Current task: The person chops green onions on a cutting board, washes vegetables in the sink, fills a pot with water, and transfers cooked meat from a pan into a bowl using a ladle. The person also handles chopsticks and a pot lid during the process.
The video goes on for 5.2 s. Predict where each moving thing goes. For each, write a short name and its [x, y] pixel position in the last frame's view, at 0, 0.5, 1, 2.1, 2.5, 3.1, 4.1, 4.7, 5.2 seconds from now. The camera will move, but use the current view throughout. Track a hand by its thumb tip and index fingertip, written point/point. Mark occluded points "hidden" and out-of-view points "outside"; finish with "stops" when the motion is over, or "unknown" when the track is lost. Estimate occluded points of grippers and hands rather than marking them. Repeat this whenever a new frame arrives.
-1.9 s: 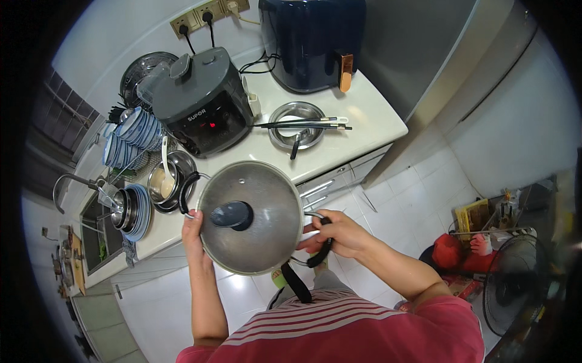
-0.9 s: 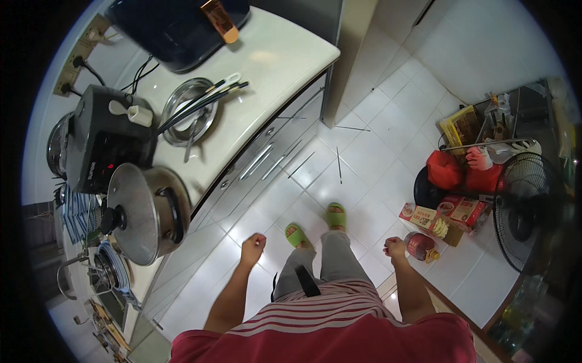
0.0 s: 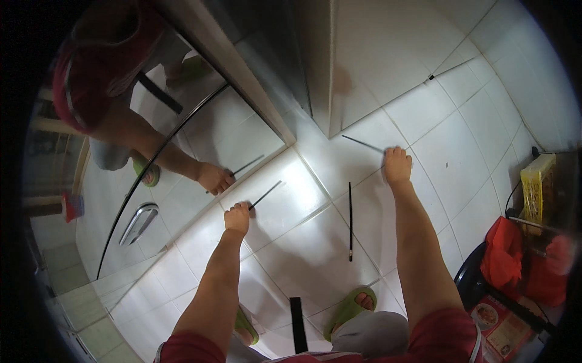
bunch of black chopsticks: [351, 221] [347, 228] outside hidden hidden hidden hidden hidden hidden
left hand: [244, 213]/[243, 206] [269, 269]/[267, 266] outside unknown
right hand: [389, 161]/[389, 156] [347, 239]/[355, 238] outside unknown

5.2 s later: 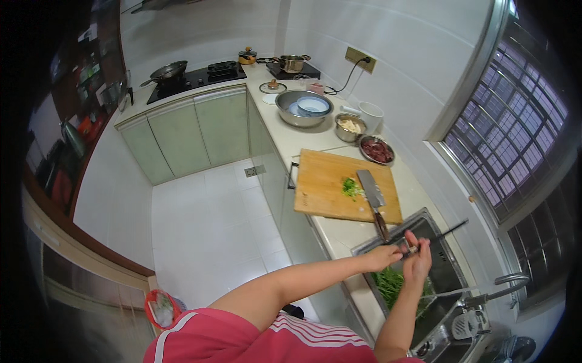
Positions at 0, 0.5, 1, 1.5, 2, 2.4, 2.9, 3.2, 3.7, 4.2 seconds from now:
bunch of black chopsticks: [431, 240] [317, 129] [283, 98] [288, 96] [308, 94] [309, 95] [300, 91] [295, 83] [301, 83] [323, 68]
blue and white bowl: [313, 105] [313, 105] [313, 109] [319, 117] [325, 97] [327, 77] [325, 81] [321, 95] [316, 110] [318, 73]
left hand: [401, 256]/[399, 253] [313, 135]/[312, 142] [273, 103]/[269, 105] [280, 92]/[278, 92] [306, 90]/[308, 90] [309, 89]/[314, 88] [301, 84]/[303, 84] [290, 80]/[287, 81] [285, 85]/[285, 90] [307, 80]/[306, 84]
right hand: [426, 242]/[418, 243] [328, 131]/[321, 132] [325, 118]/[324, 124] [335, 124]/[335, 128] [343, 99]/[346, 101] [338, 76]/[340, 77] [330, 79]/[332, 80] [338, 99]/[342, 100] [331, 120]/[333, 123] [339, 82]/[340, 77]

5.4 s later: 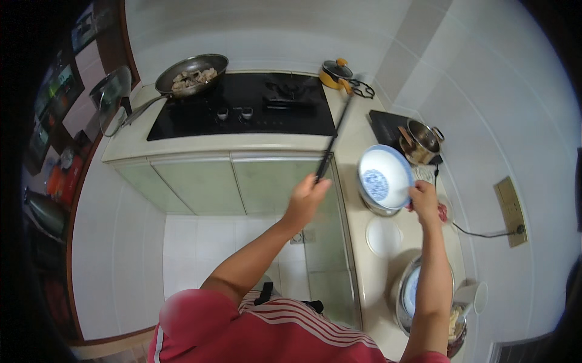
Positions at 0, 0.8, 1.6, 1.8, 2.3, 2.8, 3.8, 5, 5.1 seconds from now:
bunch of black chopsticks: [334, 138] [255, 129] outside hidden outside hidden hidden hidden hidden
blue and white bowl: [384, 178] [273, 110] stops
left hand: [328, 183]/[323, 190] [239, 164]/[235, 174] [274, 357]/[277, 350] [263, 335]/[265, 326] outside outside outside unknown
right hand: [410, 189]/[408, 194] [290, 120]/[291, 128] outside outside outside outside unknown

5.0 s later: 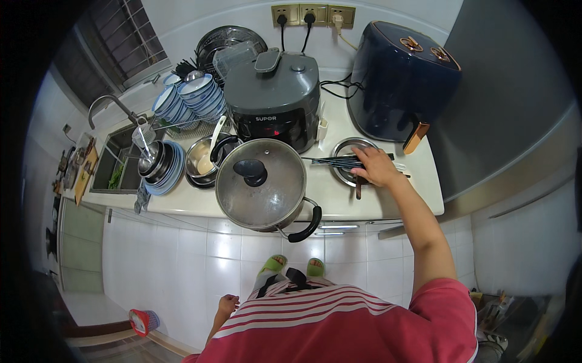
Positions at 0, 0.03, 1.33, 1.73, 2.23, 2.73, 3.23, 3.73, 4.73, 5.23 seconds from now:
steel pot with glass lid and black handles: [261, 185] [261, 185] [196, 246] [121, 288] [79, 270] [64, 245] [55, 209] [57, 192] [57, 186] [57, 186]
small steel pot with brown handles: [62, 165] [62, 165] [62, 165] [62, 165] [62, 165] [62, 165] [62, 165] [62, 165] [62, 163] [52, 174]
left hand: [237, 296]/[237, 298] [238, 299]/[237, 300] [155, 239]/[161, 232] [108, 292]/[113, 284] [73, 287]/[75, 281] [59, 254]/[61, 252] [52, 215]/[54, 213] [53, 195]/[56, 193] [50, 190]/[49, 189] [50, 176]/[53, 171]
right hand: [353, 171]/[355, 149] [353, 169]/[356, 148] [271, 242]/[268, 229] [154, 284]/[150, 277] [95, 263]/[94, 259] [73, 239]/[73, 238] [59, 202]/[59, 202] [59, 185]/[59, 187] [60, 169]/[62, 168] [52, 180]/[54, 179]

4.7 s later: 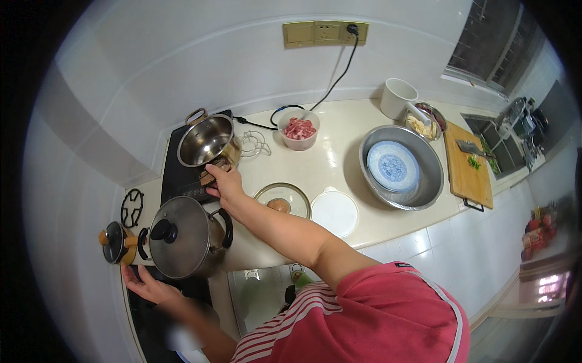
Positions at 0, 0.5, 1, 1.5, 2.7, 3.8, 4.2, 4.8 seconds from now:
small steel pot with brown handles: [208, 143] [344, 158] [514, 248] [524, 209] [502, 136] stops
left hand: [135, 267]/[124, 264] [203, 186]/[209, 163] [498, 222]/[497, 217] [510, 195]/[510, 194] [503, 145]/[500, 143] stops
right hand: [208, 164]/[210, 165] [417, 183]/[397, 177] [533, 266]/[525, 262] [537, 241]/[535, 239] [500, 130]/[500, 120] unknown

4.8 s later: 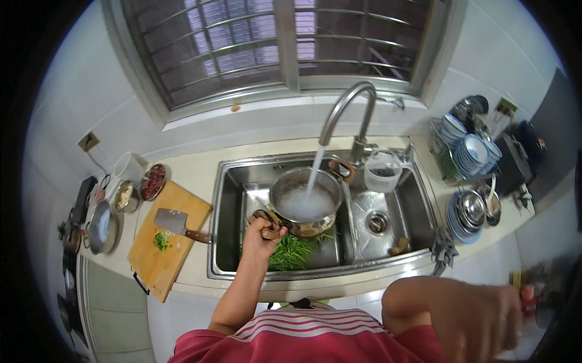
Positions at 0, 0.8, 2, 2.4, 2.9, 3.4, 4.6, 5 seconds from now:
small steel pot with brown handles: [306, 201] [306, 197] [301, 216] [314, 185] [312, 187] [313, 198] [143, 326] [120, 334]
left hand: [268, 223]/[265, 216] [265, 218]/[265, 208] [269, 234]/[267, 227] [273, 217]/[274, 204] [273, 221]/[274, 206] [275, 228]/[275, 214] [145, 356]/[141, 340] outside/[120, 356]
right hand: [511, 339]/[487, 339] [360, 329]/[358, 331] [362, 316]/[358, 314] [388, 174]/[397, 157] [383, 166]/[389, 149] [385, 171]/[388, 151] [270, 337]/[276, 334] [114, 286]/[117, 296]

